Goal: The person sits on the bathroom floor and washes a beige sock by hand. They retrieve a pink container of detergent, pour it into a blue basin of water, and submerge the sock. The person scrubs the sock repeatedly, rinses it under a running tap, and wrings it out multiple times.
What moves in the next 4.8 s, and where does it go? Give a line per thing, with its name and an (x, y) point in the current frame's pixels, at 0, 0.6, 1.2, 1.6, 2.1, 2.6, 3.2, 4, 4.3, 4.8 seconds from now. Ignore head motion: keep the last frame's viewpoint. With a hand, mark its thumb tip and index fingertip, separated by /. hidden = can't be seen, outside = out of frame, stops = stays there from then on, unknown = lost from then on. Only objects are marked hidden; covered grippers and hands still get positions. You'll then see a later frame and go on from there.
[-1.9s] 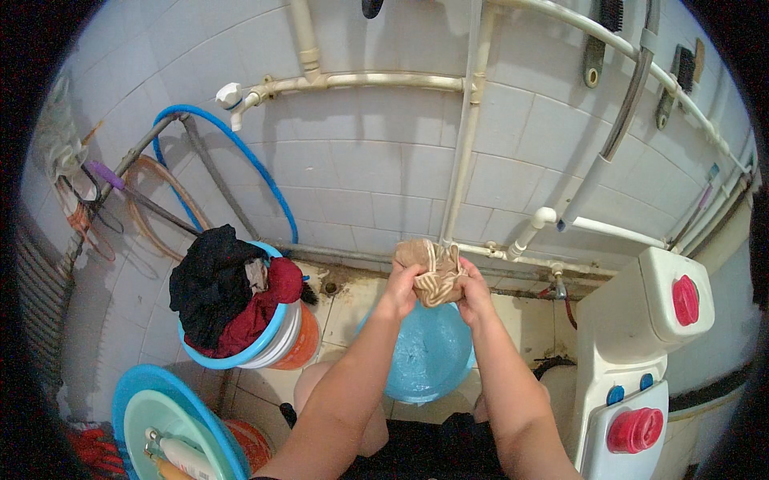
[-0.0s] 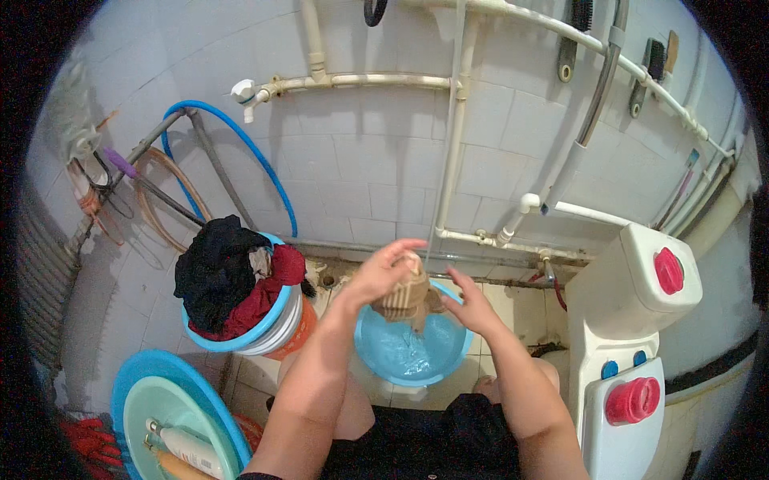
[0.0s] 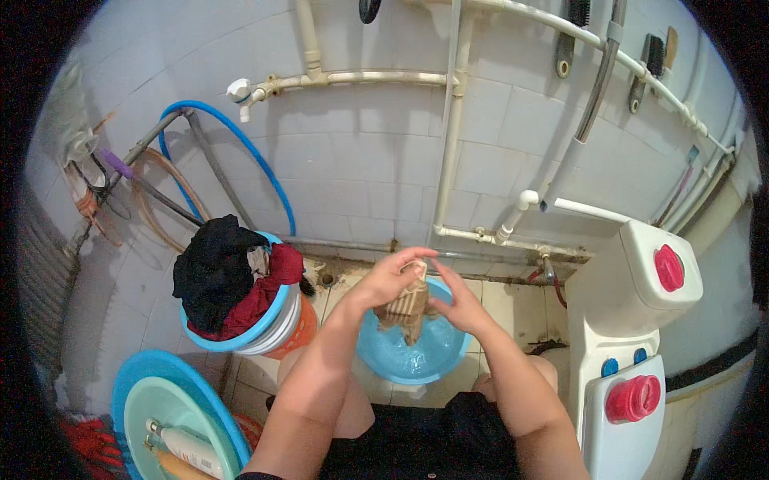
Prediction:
beige bra: (405, 302) (403, 291) (439, 279) (449, 285) (429, 298) (426, 279) (420, 277) (432, 280) (434, 305) (436, 285)
left hand: (419, 266)/(428, 249) (384, 251)/(393, 249) (447, 301)/(459, 290) (401, 252)/(405, 246) (408, 254)/(422, 273) (391, 243)/(399, 229) (399, 245)/(391, 228) (433, 281)/(436, 265) (411, 263)/(415, 263) (396, 252)/(416, 269)
right hand: (434, 300)/(437, 274) (430, 327)/(435, 323) (443, 278)/(426, 272) (457, 258)/(436, 252) (420, 305)/(414, 280) (447, 278)/(442, 264) (449, 275)/(439, 265) (443, 274)/(437, 268) (451, 263)/(428, 271) (488, 249)/(456, 242)

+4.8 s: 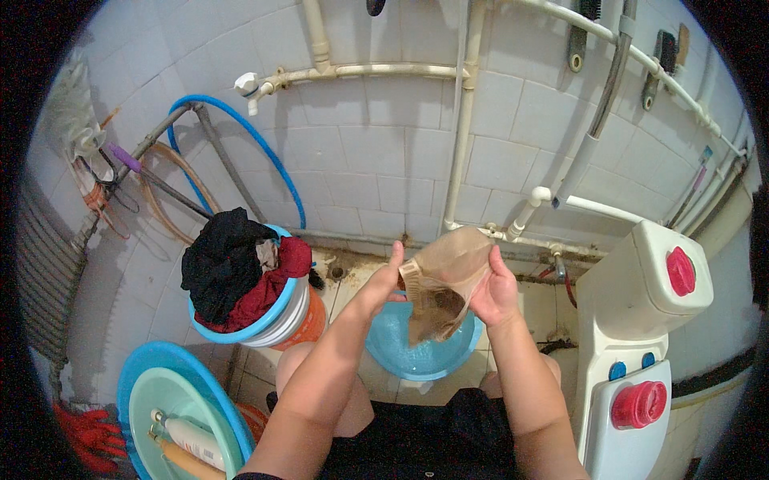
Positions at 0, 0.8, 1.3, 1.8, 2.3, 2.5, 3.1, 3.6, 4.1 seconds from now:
beige bra: (443, 281) (427, 305) (427, 286) (416, 302) (426, 311) (427, 308) stops
left hand: (403, 247)/(424, 264) (411, 247)/(429, 258) (408, 249)/(423, 247) (419, 270)/(431, 271) (419, 281)/(426, 283) (417, 272)/(423, 275) (420, 271)/(422, 273) (428, 270)/(433, 276) (421, 257)/(428, 267)
right hand: (497, 246)/(465, 238) (452, 283)/(444, 270) (446, 289)/(436, 284) (460, 294)/(461, 273) (453, 312)/(443, 299) (461, 299)/(454, 292) (464, 277)/(463, 273) (460, 295)/(458, 276) (457, 307)/(455, 291)

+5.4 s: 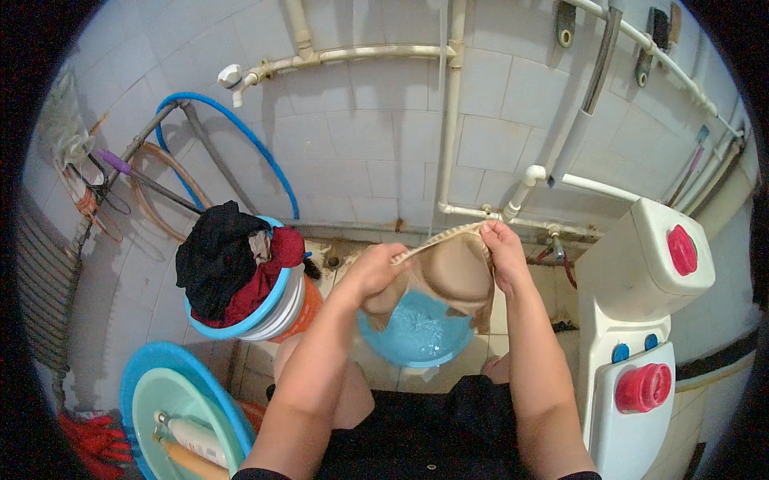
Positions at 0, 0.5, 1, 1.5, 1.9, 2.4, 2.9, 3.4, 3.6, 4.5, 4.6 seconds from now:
beige bra: (439, 270) (423, 263) (430, 271) (440, 281) (466, 277) (493, 291) (484, 291) (460, 285) (461, 286) (459, 283) (451, 289)
left hand: (407, 260)/(403, 254) (396, 235)/(405, 234) (409, 232)/(419, 237) (414, 233)/(436, 240) (433, 240)/(462, 248) (471, 246)/(496, 250) (459, 244)/(487, 250) (439, 240)/(467, 244) (436, 239)/(464, 243) (438, 246)/(459, 244) (436, 248)/(457, 245)
right hand: (482, 226)/(477, 226) (469, 230)/(464, 232) (465, 244)/(459, 245) (473, 248)/(469, 251) (507, 252)/(505, 245) (665, 368)/(665, 364) (639, 383)/(639, 373) (644, 379)/(643, 374) (640, 383)/(639, 379) (500, 264)/(503, 251) (468, 273)/(471, 256)

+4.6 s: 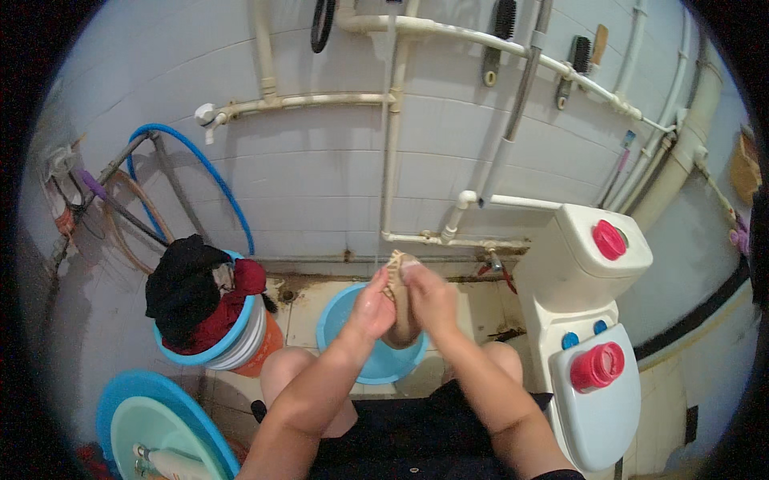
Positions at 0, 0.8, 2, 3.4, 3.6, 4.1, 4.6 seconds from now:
beige bra: (400, 300) (388, 287) (383, 313) (378, 297) (383, 305) (403, 290) (373, 290)
left hand: (383, 267)/(401, 263) (364, 257)/(380, 254) (363, 270)/(384, 274) (365, 274)/(374, 283) (374, 278)/(385, 279) (374, 263)/(388, 259) (348, 250)/(356, 249)
right hand: (413, 284)/(414, 269) (386, 296)/(397, 265) (381, 276)/(384, 279) (366, 303)/(374, 302) (382, 283)/(390, 285) (439, 244)/(425, 259) (384, 307)/(382, 300)

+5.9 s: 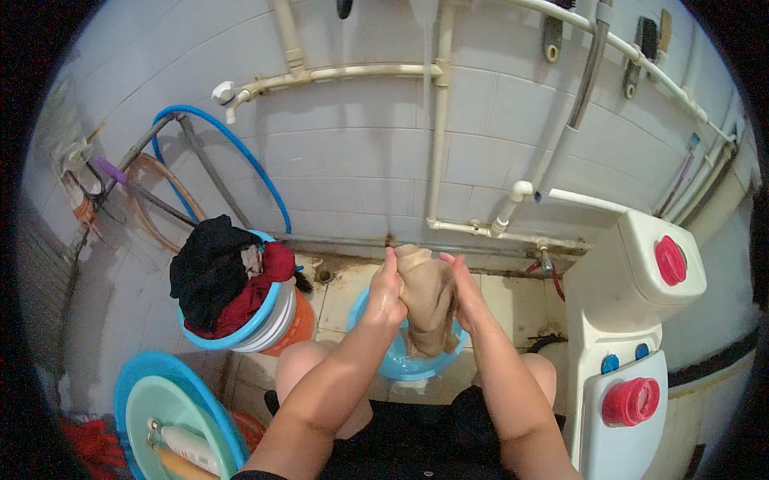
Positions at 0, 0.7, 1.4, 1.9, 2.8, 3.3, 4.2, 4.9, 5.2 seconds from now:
beige bra: (425, 298) (431, 308) (434, 305) (428, 307) (429, 316) (437, 288) (437, 308) (426, 282) (410, 305)
left hand: (391, 250)/(415, 250) (411, 262)/(430, 279) (411, 262)/(440, 275) (438, 280)/(443, 278) (418, 269)/(431, 272) (417, 255)/(432, 261) (414, 264)/(429, 279) (406, 257)/(408, 253) (399, 268)/(412, 266)
right hand: (444, 266)/(437, 259) (416, 282)/(429, 284) (433, 273)/(440, 274) (449, 263)/(445, 256) (417, 277)/(431, 282) (467, 253)/(464, 250) (445, 258)/(447, 263) (447, 256)/(446, 246) (403, 285)/(409, 281)

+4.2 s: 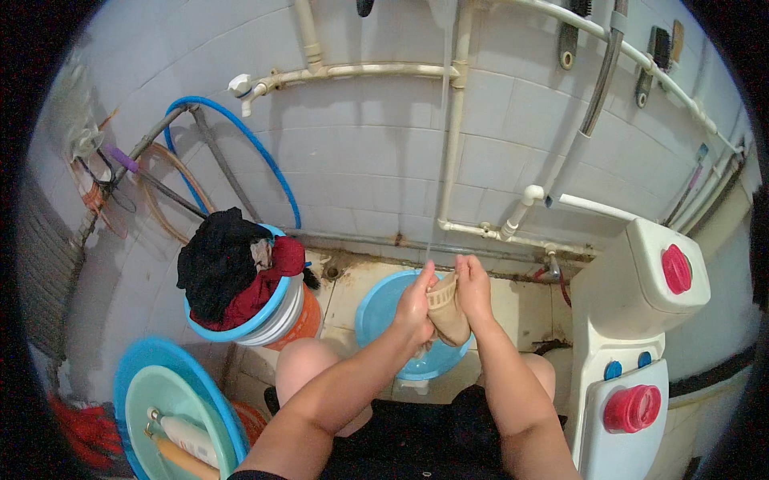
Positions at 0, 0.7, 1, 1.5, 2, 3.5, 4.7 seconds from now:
beige bra: (446, 308) (436, 282) (420, 304) (431, 271) (426, 268) (402, 303) (429, 267)
left hand: (426, 264)/(439, 279) (417, 257)/(419, 253) (410, 268)/(423, 266) (400, 248)/(417, 244) (402, 246)/(416, 242) (393, 250)/(410, 260) (379, 239)/(404, 243)
right hand: (456, 259)/(457, 264) (459, 257)/(458, 247) (415, 283)/(421, 281) (459, 213)/(460, 212) unknown

